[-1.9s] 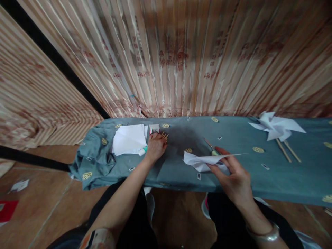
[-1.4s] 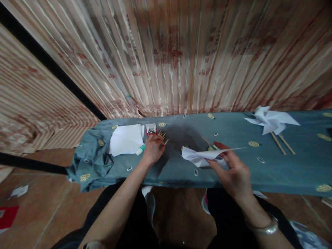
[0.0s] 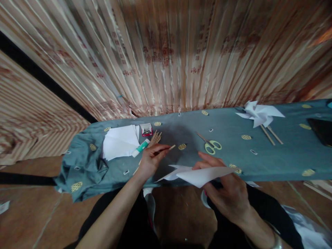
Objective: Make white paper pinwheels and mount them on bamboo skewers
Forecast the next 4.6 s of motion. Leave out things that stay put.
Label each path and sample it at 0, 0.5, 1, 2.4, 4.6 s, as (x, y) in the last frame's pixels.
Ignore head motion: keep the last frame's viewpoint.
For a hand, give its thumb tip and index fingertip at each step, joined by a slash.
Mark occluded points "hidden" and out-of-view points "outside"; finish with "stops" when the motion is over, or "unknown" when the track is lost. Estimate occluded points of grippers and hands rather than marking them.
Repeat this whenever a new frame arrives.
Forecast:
bamboo skewer: (157, 156) (149, 152) hidden hidden hidden
left hand: (169, 150)/(171, 149) (156, 141)/(159, 141) (160, 141)/(161, 141) unknown
right hand: (202, 172)/(193, 161) (204, 172)/(200, 155) (205, 171)/(200, 154) unknown

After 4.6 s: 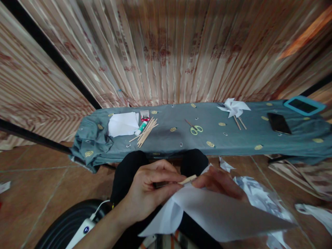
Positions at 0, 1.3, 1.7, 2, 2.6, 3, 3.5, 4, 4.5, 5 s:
white paper pinwheel: hidden (207, 202) (176, 145) (169, 136) (167, 135) (167, 136) (168, 136) (168, 135) (171, 138) (176, 139)
bamboo skewer: (163, 189) (159, 190) (156, 152) (157, 154) (158, 155) (155, 154) (155, 153) (156, 152) (157, 144) (158, 143)
left hand: (185, 186)/(189, 181) (178, 190)/(190, 182) (170, 148)/(174, 148) (170, 138)/(169, 139) (168, 138)/(167, 138) (166, 137)/(166, 136) (165, 137)/(167, 135) stops

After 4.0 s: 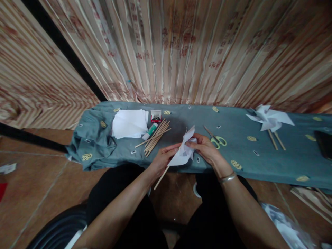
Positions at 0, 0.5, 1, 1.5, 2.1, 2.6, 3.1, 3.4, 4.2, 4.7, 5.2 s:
white paper pinwheel: (185, 147) (192, 156) (197, 156) (196, 155) (182, 154) (178, 151) (175, 155) (173, 158) (174, 160) stops
bamboo skewer: (168, 169) (171, 162) (174, 161) (173, 161) (162, 175) (162, 176) (165, 184) (166, 190) (172, 189) stops
left hand: (182, 150)/(183, 145) (181, 156)/(185, 150) (182, 155)/(187, 150) (182, 155)/(186, 150) (179, 155)/(182, 151) (178, 157)/(179, 154) (177, 162)/(176, 162) (175, 169)/(173, 169) (175, 171)/(172, 172) (175, 171)/(173, 169) (175, 172)/(172, 172)
right hand: (185, 144)/(185, 139) (190, 149)/(189, 140) (191, 150)/(192, 142) (190, 152)/(193, 148) (182, 149)/(183, 145) (178, 150)/(179, 145) (177, 153)/(176, 151) (176, 157)/(173, 154) (176, 158)/(172, 155) (177, 158)/(173, 155) (176, 157)/(173, 150)

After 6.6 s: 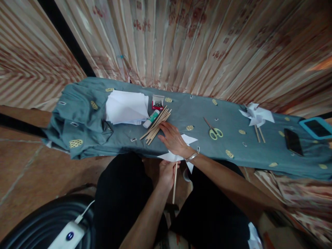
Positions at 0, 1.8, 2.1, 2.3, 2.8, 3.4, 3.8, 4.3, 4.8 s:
white paper pinwheel: (182, 149) (179, 149) (181, 149) (180, 151) (184, 144) (191, 100) (201, 100) (201, 97) (204, 100)
bamboo skewer: (176, 176) hidden (177, 177) (178, 177) (179, 176) (189, 135) (194, 130) stops
right hand: (158, 136)/(158, 127) (155, 136)/(159, 120) (162, 132)/(163, 118) (167, 129)/(167, 116) (190, 115)/(182, 108) (199, 135)/(189, 135) (189, 140)/(187, 142) (191, 135)/(188, 137) (220, 121)/(218, 119)

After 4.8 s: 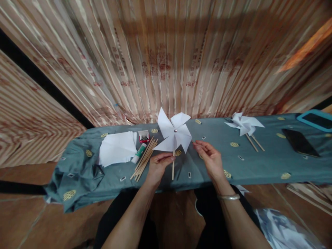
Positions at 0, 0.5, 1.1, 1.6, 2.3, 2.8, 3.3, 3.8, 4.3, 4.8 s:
white paper pinwheel: (175, 131) (178, 133) (178, 133) (177, 133) (178, 133) (176, 133) (187, 140) (193, 144) stops
bamboo skewer: (173, 158) (176, 158) (177, 157) (176, 156) (178, 158) (178, 157) (181, 163) (185, 168) stops
left hand: (176, 158)/(174, 154) (179, 159)/(177, 156) (179, 158)/(177, 155) (178, 158)/(177, 155) (180, 159)/(178, 156) (180, 159)/(178, 156) (183, 165)/(182, 163) (187, 169)/(187, 168) (187, 170)/(188, 170) (185, 170)/(189, 171)
right hand: (195, 147)/(196, 143) (192, 147)/(192, 141) (188, 150)/(188, 145) (188, 150)/(187, 147) (187, 150)/(187, 146) (188, 150)/(187, 146) (196, 144)/(194, 140) (196, 145)/(195, 144) (194, 144)/(193, 144) (193, 144)/(192, 143)

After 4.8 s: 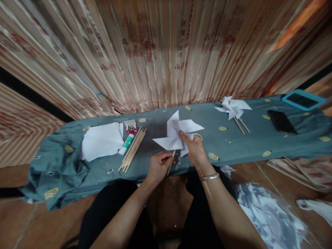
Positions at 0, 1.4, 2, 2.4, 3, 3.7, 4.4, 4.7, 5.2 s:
white paper pinwheel: (178, 132) (177, 133) (166, 125) (166, 125) (165, 126) (169, 128) (176, 133) (176, 130) (170, 124)
bamboo skewer: (173, 156) (172, 157) (166, 152) (167, 152) (167, 152) (166, 152) (163, 151) (159, 147) (160, 145)
left hand: (173, 158)/(176, 158) (173, 158)/(176, 157) (169, 151)/(168, 150) (169, 152)/(168, 149) (169, 152)/(168, 149) (167, 153)/(167, 151) (163, 154)/(164, 151) (158, 150)/(159, 146) (161, 148)/(160, 144)
right hand: (179, 131)/(179, 130) (178, 132)/(178, 130) (176, 139)/(178, 132) (173, 141)/(174, 134) (171, 142)/(172, 136) (183, 132)/(180, 134) (180, 135)/(178, 133) (178, 137)/(176, 133) (171, 142)/(172, 135)

